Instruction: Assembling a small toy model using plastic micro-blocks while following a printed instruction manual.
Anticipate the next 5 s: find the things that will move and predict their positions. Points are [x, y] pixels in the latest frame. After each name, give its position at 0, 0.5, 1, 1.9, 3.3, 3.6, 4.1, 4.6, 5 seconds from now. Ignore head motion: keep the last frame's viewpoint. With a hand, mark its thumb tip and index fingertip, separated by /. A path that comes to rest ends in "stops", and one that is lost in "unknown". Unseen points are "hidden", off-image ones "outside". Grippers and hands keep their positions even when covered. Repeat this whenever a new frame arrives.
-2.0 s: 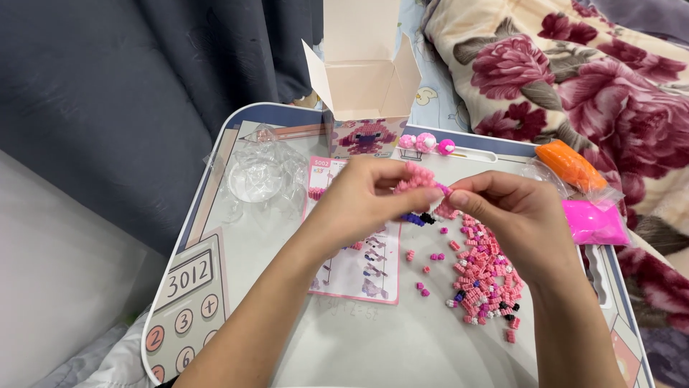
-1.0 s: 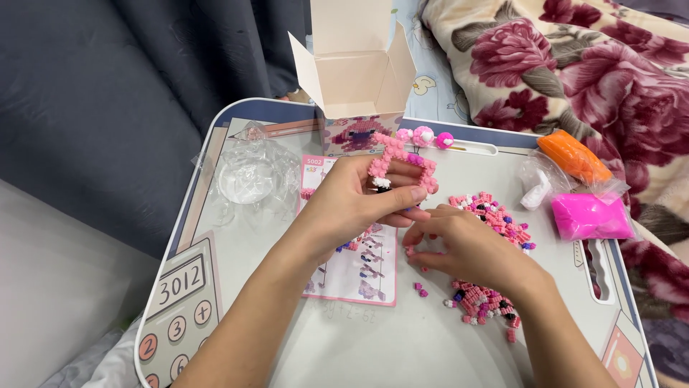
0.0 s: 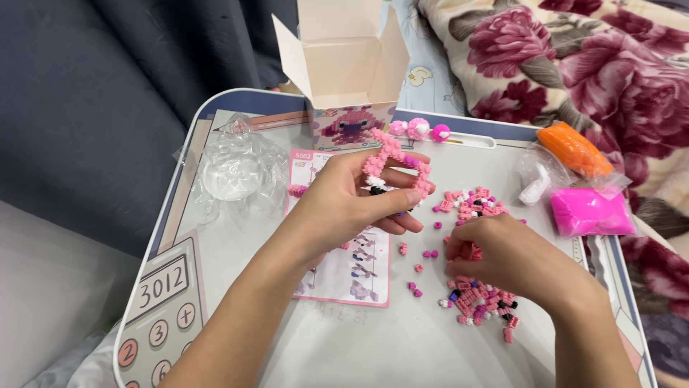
small pink micro-block: hidden [463, 226] [471, 183] [450, 166] [436, 160] [435, 159] [435, 159] [451, 140] [450, 144]
left hand: [426, 192]/[423, 180] [415, 194]/[430, 172] [435, 210]/[431, 208] [432, 191]/[435, 185] [434, 192]/[434, 192] [430, 191]/[433, 189] [433, 190]/[432, 186] [428, 186]/[426, 175] [437, 197]/[437, 187]
right hand: [454, 273]/[458, 275] [463, 243]/[455, 220] [474, 199]/[468, 172] [464, 169]/[454, 163] [449, 164]/[442, 161] [447, 162]/[440, 159] [447, 161]/[440, 159] [458, 146]/[453, 135] [460, 148]/[453, 136]

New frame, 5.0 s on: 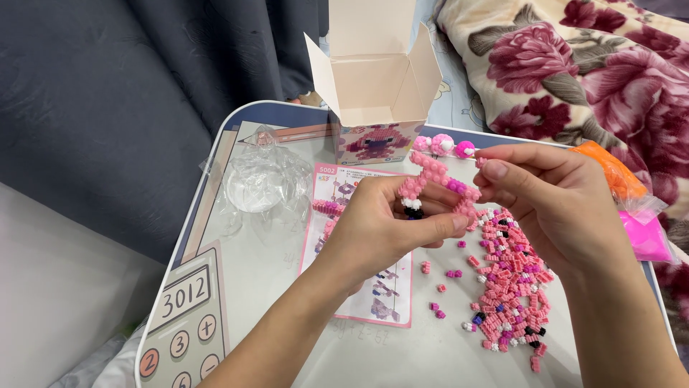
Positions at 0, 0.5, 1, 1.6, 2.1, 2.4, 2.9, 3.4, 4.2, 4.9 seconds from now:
partly built pink micro-block frame: [436, 194] [435, 203] [435, 208] [442, 220] [441, 219] [442, 220] [441, 219] [439, 216] [442, 213] [444, 213]
small pink micro-block: [480, 164] [479, 167] [486, 172] [490, 177] [495, 178] [485, 182] [496, 182] [501, 173] [465, 201] [464, 202]
left hand: [472, 220]/[470, 209] [474, 223]/[475, 215] [477, 220]/[474, 216] [480, 233]/[474, 231] [480, 236]/[474, 226] [481, 237]/[475, 223] [481, 236]/[471, 230] [477, 228]/[473, 221] [478, 230]/[452, 219] [464, 217]/[434, 221]
right hand: [492, 169]/[483, 156] [493, 174]/[481, 163] [490, 187]/[484, 161] [498, 186]/[489, 174] [504, 182]/[490, 171] [493, 183]/[477, 180] [504, 184]/[487, 183] [511, 172]/[502, 170] [468, 202]/[462, 211] [462, 207]/[459, 209]

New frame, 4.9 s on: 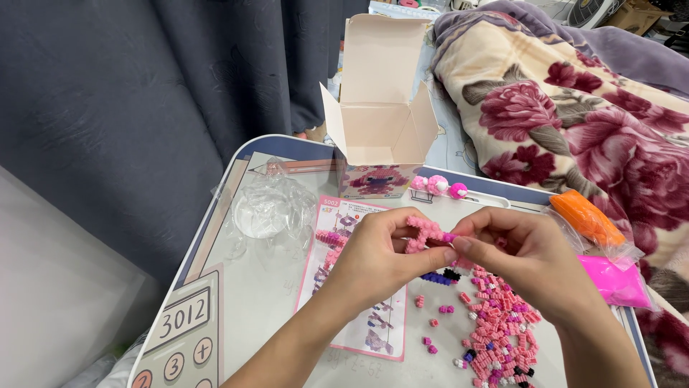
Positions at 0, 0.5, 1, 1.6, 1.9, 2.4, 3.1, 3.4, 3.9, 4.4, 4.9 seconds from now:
partly built pink micro-block frame: [438, 248] [437, 244] [435, 246] [439, 252] [439, 253] [449, 252] [448, 246] [449, 246] [450, 245] [449, 256] [450, 272]
left hand: [456, 252]/[429, 255] [450, 238]/[433, 242] [444, 230]/[437, 244] [451, 243]/[439, 251] [450, 243]/[439, 250] [440, 233]/[444, 242] [433, 224]/[441, 233] [434, 224]/[444, 231] [435, 225]/[445, 233] [436, 236]/[441, 245] [417, 255]/[452, 244]
right hand: [454, 243]/[452, 244] [468, 235]/[454, 239] [467, 233]/[452, 238] [459, 247]/[451, 246] [461, 248]/[453, 246] [471, 243]/[461, 242] [471, 231]/[462, 237] [474, 229]/[463, 237] [473, 231]/[461, 236] [470, 244]/[459, 247] [463, 260]/[455, 264]

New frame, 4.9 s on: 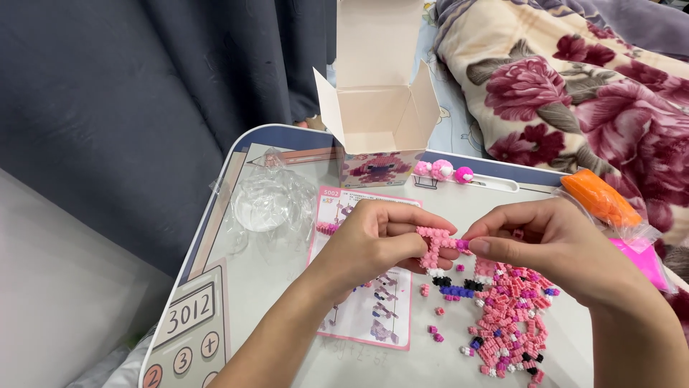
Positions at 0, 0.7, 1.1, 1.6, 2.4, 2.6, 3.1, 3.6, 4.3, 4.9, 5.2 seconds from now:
left hand: [421, 245]/[458, 233] [435, 248]/[458, 234] [434, 250]/[459, 236] [441, 252]/[459, 236] [441, 236]/[451, 237] [445, 238]/[446, 241] [431, 237]/[451, 238] [420, 237]/[450, 235] [421, 238]/[450, 237] [421, 240]/[450, 235] [427, 240]/[451, 235]

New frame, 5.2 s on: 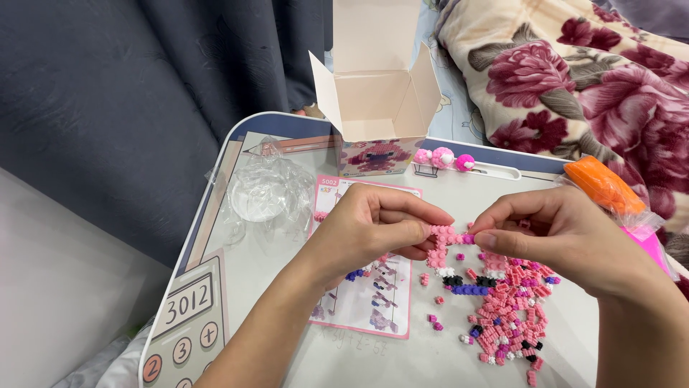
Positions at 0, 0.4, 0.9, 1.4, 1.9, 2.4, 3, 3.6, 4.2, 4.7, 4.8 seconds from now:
partly built pink micro-block frame: [466, 259] [450, 255] [445, 253] [443, 254] [446, 256] [445, 254] [439, 245] [432, 241] [438, 232] [433, 225] [434, 225]
left hand: [427, 229]/[452, 223] [450, 241]/[452, 229] [444, 236]/[447, 227] [444, 238]/[447, 231] [447, 243]/[450, 233] [453, 248]/[450, 247] [455, 233]/[448, 244] [445, 227]/[439, 241] [454, 219]/[449, 229] [449, 215]/[443, 220] [449, 214]/[443, 219]
right hand: [478, 241]/[468, 243] [469, 227]/[458, 240] [471, 226]/[461, 246] [464, 239]/[459, 250] [465, 240]/[461, 252] [463, 240]/[460, 250] [458, 233]/[456, 241] [453, 228]/[453, 232] [466, 223]/[456, 217] stops

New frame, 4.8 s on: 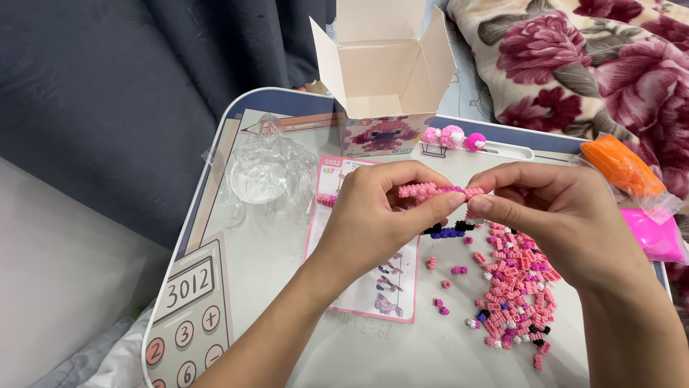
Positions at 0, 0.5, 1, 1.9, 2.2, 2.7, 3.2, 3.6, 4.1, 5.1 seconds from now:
partly built pink micro-block frame: [444, 208] [447, 209] [448, 211] [447, 213] [453, 206] [465, 193] stops
small pink micro-block: [474, 192] [480, 189] [480, 190] [476, 193] [486, 186] [500, 176] stops
left hand: [462, 197]/[455, 202] [461, 194]/[458, 199] [462, 194]/[458, 203] [464, 200]/[459, 207] [469, 201]/[461, 206] [477, 227]/[477, 219] stops
right hand: [473, 206]/[467, 197] [480, 202]/[476, 193] [478, 203]/[476, 196] [476, 207]/[471, 204] [488, 198]/[479, 194] [505, 187]/[496, 178] [504, 183]/[496, 180] [502, 183]/[493, 182] stops

